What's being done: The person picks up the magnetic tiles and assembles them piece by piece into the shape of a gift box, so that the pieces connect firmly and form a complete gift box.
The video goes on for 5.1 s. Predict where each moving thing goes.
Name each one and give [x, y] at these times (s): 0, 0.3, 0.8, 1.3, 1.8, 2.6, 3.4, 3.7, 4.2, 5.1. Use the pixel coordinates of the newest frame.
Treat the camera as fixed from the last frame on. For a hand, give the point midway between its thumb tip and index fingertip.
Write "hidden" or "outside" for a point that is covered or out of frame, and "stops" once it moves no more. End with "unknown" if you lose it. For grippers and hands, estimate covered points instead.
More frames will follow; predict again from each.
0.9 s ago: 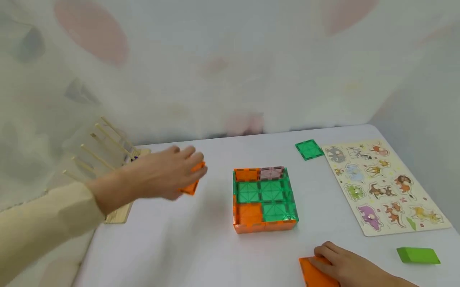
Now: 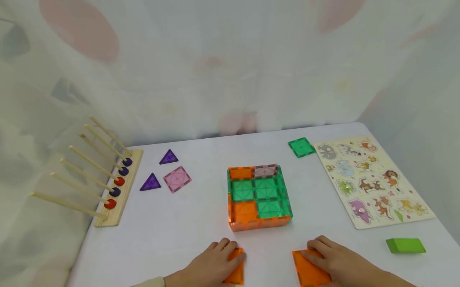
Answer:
orange square tile: [312, 268] [312, 268] [312, 268] [316, 270] [301, 206] [270, 174] stops
orange square tile: [233, 267] [233, 265] [233, 265] [232, 266] [231, 265] [233, 265] [232, 267] [227, 255] [238, 172] [242, 179]
left hand: [237, 275] [237, 275] [237, 274] [233, 275] [232, 275] [234, 276] [234, 282] [228, 262] [235, 179] [241, 182]
right hand: [302, 275] [302, 276] [303, 276] [303, 274] [293, 212] [266, 179] [265, 181] [269, 180] [274, 178] [263, 178]

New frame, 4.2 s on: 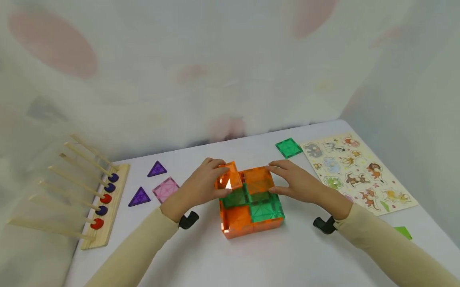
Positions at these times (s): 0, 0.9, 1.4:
left hand: [226, 184] [232, 187] [214, 176]
right hand: [264, 180] [253, 181] [266, 170]

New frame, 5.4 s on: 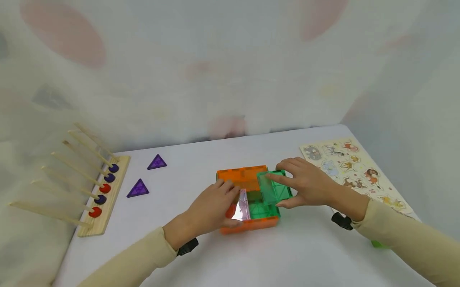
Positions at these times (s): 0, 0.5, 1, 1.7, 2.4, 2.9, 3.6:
green square tile: hidden [278, 194] [266, 201] [262, 204] stops

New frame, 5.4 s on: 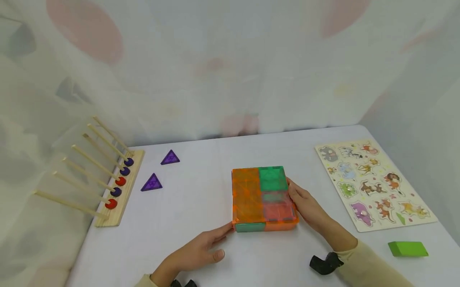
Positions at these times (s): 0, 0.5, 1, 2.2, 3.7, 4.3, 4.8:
purple triangle tile: [152, 183] [152, 183] [153, 182] [192, 175] [277, 186] stops
left hand: [225, 235] [221, 232] [144, 183] [184, 179] [270, 187] [169, 158] [161, 159]
right hand: [281, 181] [283, 181] [281, 208] stops

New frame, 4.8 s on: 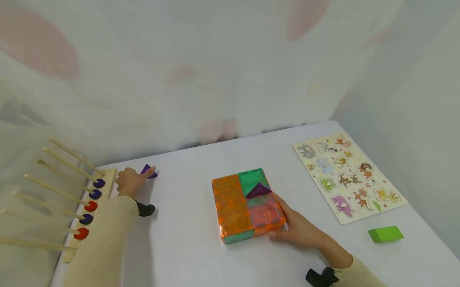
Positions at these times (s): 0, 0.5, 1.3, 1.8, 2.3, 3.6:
purple triangle tile: [149, 171] [149, 173] [224, 193] [233, 196] [231, 198] hidden
left hand: [136, 173] [140, 177] [218, 196] [228, 201] [210, 203] unknown

